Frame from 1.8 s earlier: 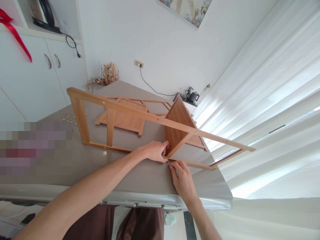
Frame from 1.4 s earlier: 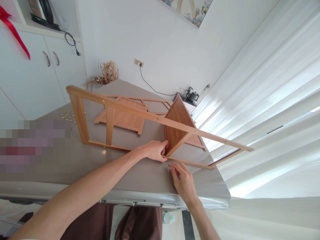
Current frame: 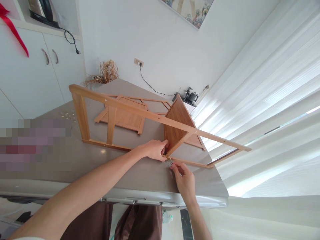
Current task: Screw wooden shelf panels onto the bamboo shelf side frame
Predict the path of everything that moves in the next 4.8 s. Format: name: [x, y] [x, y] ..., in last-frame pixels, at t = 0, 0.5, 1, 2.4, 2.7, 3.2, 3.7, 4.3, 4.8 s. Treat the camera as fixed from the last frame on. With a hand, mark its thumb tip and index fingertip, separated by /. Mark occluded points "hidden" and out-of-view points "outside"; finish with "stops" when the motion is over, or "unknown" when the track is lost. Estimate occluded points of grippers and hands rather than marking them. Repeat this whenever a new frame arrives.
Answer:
right hand: [174, 165]/[172, 165] [176, 165]/[172, 163] [172, 165]/[170, 166] [169, 166]/[165, 166] [170, 165]/[168, 167] [170, 165]/[168, 166] [171, 164]/[171, 166] [175, 166]/[170, 168] [175, 167]/[169, 165]

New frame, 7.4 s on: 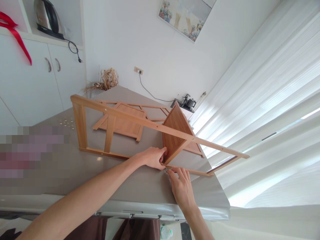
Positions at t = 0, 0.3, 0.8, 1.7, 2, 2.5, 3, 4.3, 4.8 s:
small metal hex key: [166, 171] [167, 171] [167, 170] [166, 171] [166, 171] [168, 172] [173, 169] [168, 171] [167, 171]

